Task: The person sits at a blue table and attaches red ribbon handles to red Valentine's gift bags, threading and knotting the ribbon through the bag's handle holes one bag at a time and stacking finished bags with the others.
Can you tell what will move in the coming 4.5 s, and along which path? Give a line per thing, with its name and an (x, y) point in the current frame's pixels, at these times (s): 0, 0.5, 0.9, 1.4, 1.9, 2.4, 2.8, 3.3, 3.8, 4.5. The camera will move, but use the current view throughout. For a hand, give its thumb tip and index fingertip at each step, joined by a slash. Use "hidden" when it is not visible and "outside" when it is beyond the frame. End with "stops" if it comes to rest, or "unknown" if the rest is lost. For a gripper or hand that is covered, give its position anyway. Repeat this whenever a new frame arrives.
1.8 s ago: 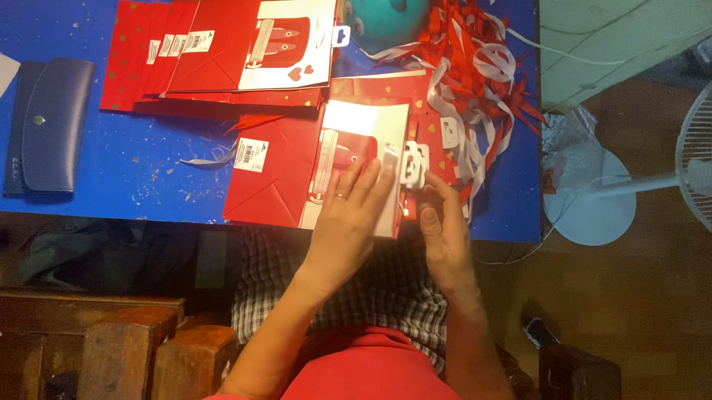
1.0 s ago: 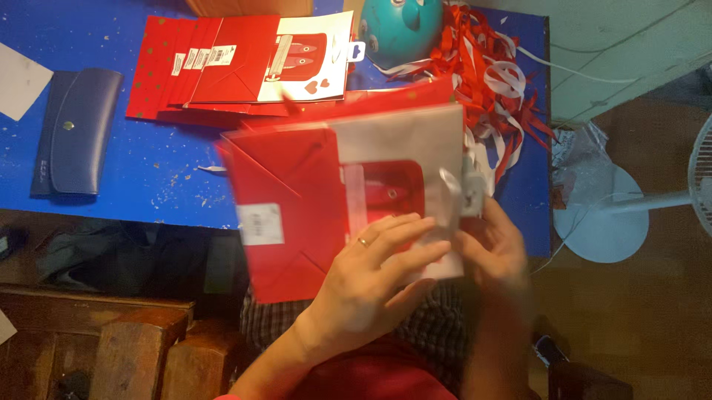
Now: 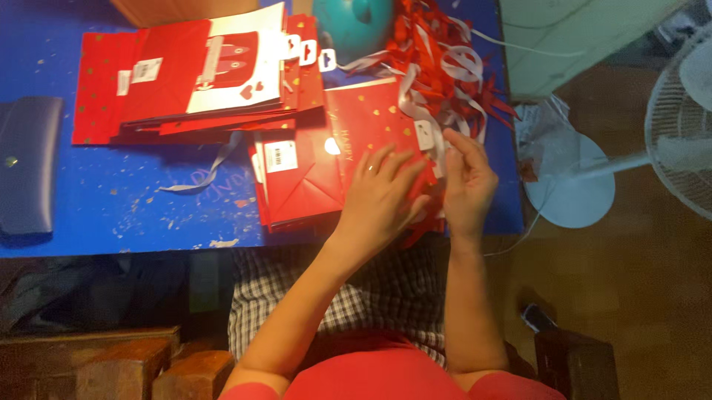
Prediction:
red Happy Valentine's Day gift bag with gold hearts: (339, 150) (332, 155) (300, 168) (298, 168) stops
red ribbon handle: hidden (455, 181) (455, 181) (448, 190) (411, 183) (386, 187) (383, 179) (362, 193) (384, 185) (363, 189)
left hand: (425, 203)/(420, 158) (402, 204)/(416, 148) (388, 234)/(371, 160) (387, 215)/(352, 154) (392, 215)/(372, 167) (380, 200)/(385, 191) (359, 182)/(360, 182) (370, 191)/(368, 183) (369, 191)/(362, 155) (353, 187)/(345, 182)
right hand: (451, 151)/(445, 135) (424, 160)/(428, 144) (397, 173)/(399, 157) (429, 228)/(426, 213) (412, 182)/(414, 173) (405, 177)/(403, 167) (419, 173)/(421, 167) (367, 192)/(367, 174) (392, 180)/(387, 175) (375, 181)/(378, 175)

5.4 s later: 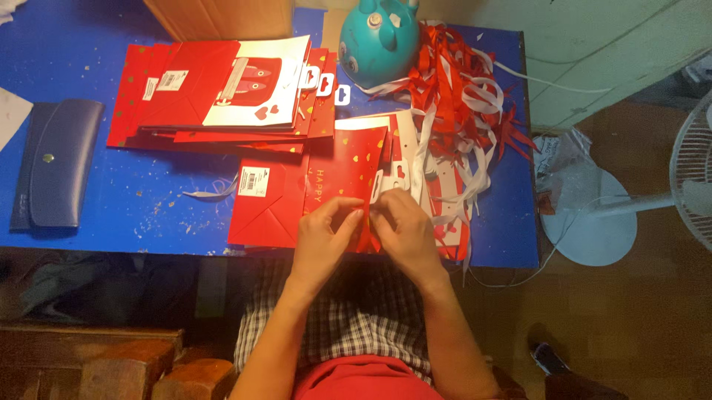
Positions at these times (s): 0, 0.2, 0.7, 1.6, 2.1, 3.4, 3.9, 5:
red Happy Valentine's Day gift bag with gold hearts: (308, 189) (306, 192) (306, 193) (306, 194) (306, 195) (311, 197) (322, 245) (317, 243)
red ribbon handle: (368, 208) (361, 210) (366, 210) (327, 214) (324, 209) (335, 182) (318, 228) (360, 275)
left hand: (357, 212)/(359, 206) (346, 205)/(346, 204) (358, 215)/(359, 209) (338, 209)/(335, 208) (329, 201)/(331, 203) (339, 186)/(347, 179) (243, 186)/(254, 183) (363, 220)/(365, 212)
right hand: (375, 213)/(380, 207) (371, 212)/(371, 206) (372, 213)/(378, 211) (370, 220)/(371, 213) (374, 221)/(376, 214) (375, 220)/(380, 210) (392, 256)/(384, 241) (396, 220)/(403, 191)

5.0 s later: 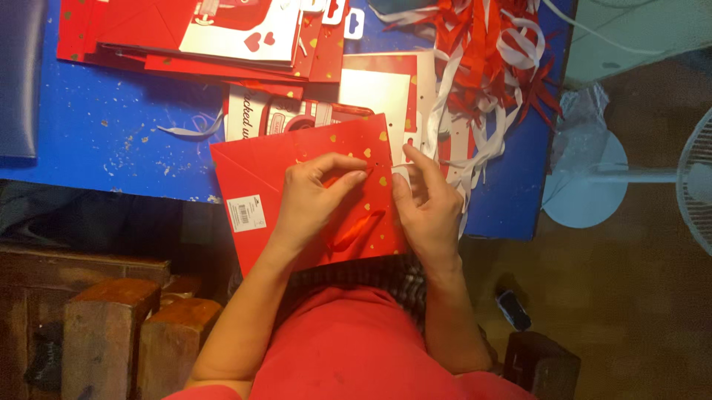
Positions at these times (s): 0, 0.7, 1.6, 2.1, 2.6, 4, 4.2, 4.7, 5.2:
red Happy Valentine's Day gift bag with gold hearts: (309, 197) (310, 198) (308, 195) (309, 190) (308, 192) (296, 198) (310, 212) (312, 191) (324, 275)
red ribbon handle: (352, 230) (364, 249) (353, 243) (354, 228) (396, 159) hidden hidden hidden hidden
left hand: (361, 173)/(363, 164) (374, 175)/(374, 170) (377, 167)/(360, 170) (374, 160)/(360, 165) (373, 160)/(354, 167) (351, 180)/(331, 195) (349, 212)/(329, 221) (389, 245)/(365, 268) (370, 371)/(351, 364)
right hand: (396, 176)/(408, 146) (413, 178)/(395, 163) (389, 170)/(388, 163) (395, 164)/(396, 158) (402, 164)/(405, 154) (380, 199)/(366, 184) (358, 251)/(342, 234) (471, 223)/(435, 158) (509, 254)/(454, 269)

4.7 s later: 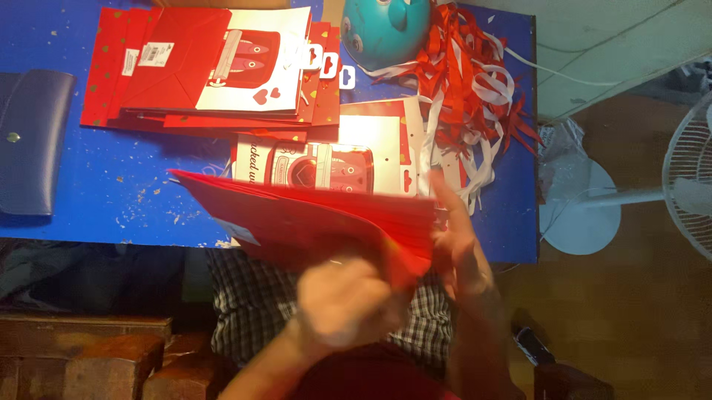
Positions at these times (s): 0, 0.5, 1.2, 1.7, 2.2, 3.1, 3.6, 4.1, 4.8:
red Happy Valentine's Day gift bag with gold hearts: (317, 228) (337, 312) (310, 200) stops
red ribbon handle: hidden hidden hidden hidden (432, 175) (410, 184) (406, 194) (365, 219) (340, 209)
left hand: (397, 274)/(376, 300) outside (396, 233)/(385, 193) (369, 225)/(361, 229) (369, 225)/(363, 228) (365, 224)/(365, 217) (339, 202)/(340, 197) (333, 200)/(334, 195) (348, 212)/(351, 209)
right hand: (474, 244)/(432, 189) (517, 274)/(465, 295) (456, 181)/(449, 176) (460, 162)/(467, 157) (426, 220)/(431, 195) (382, 232)/(389, 227) (382, 232)/(393, 228) (382, 232)/(383, 215) (387, 229)/(387, 215)

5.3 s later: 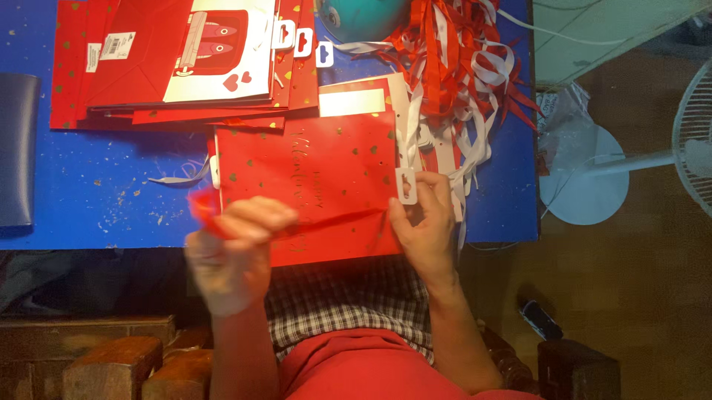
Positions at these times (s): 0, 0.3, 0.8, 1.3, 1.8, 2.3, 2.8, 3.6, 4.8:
red ribbon handle: (295, 227) (216, 193) (390, 209) (445, 204) (435, 180) (451, 186) (444, 190) (459, 181) (451, 184)
left hand: (239, 245)/(257, 240) (257, 210)/(252, 168) (396, 241)/(393, 235) (345, 229)/(352, 221) (376, 205)/(366, 188) (394, 218)/(389, 192) (393, 228)/(397, 202) (395, 216)/(391, 173) (370, 216)/(370, 177)
right hand: (393, 200)/(400, 188) (404, 202)/(415, 183) (398, 225)/(386, 211) (523, 185)/(515, 186) (481, 183)/(478, 182) (401, 215)/(399, 202) (408, 214)/(409, 208) (422, 204)/(424, 190) (395, 209)/(395, 206)

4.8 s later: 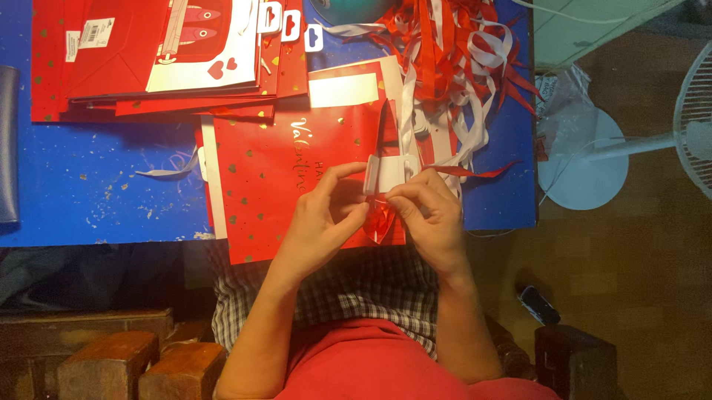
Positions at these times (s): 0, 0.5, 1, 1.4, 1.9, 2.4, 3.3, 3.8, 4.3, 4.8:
red Happy Valentine's Day gift bag with gold hearts: (305, 181) (304, 181) (304, 182) (304, 182) (306, 180) (307, 179) (291, 182) stops
red ribbon handle: (447, 171) (446, 170) (450, 169) (448, 168) (445, 167) (347, 184) (317, 201) (217, 248) (341, 185) (349, 189)
left hand: (366, 206)/(365, 166) (366, 210)/(367, 170) (368, 211)/(369, 178) (363, 204)/(365, 177) (368, 205)/(364, 175) (320, 167)/(326, 160) (309, 195)/(314, 190) (115, 271)/(130, 229) (330, 166)/(343, 150) (352, 169)/(352, 161)
right hand: (391, 198)/(391, 195) (386, 200)/(387, 195) (384, 199)/(386, 197) (384, 199)/(388, 200) (393, 189)/(396, 199) (391, 198)/(392, 185) (378, 219)/(376, 189) (380, 215)/(379, 188) (372, 198)/(382, 182) (374, 201)/(383, 185)

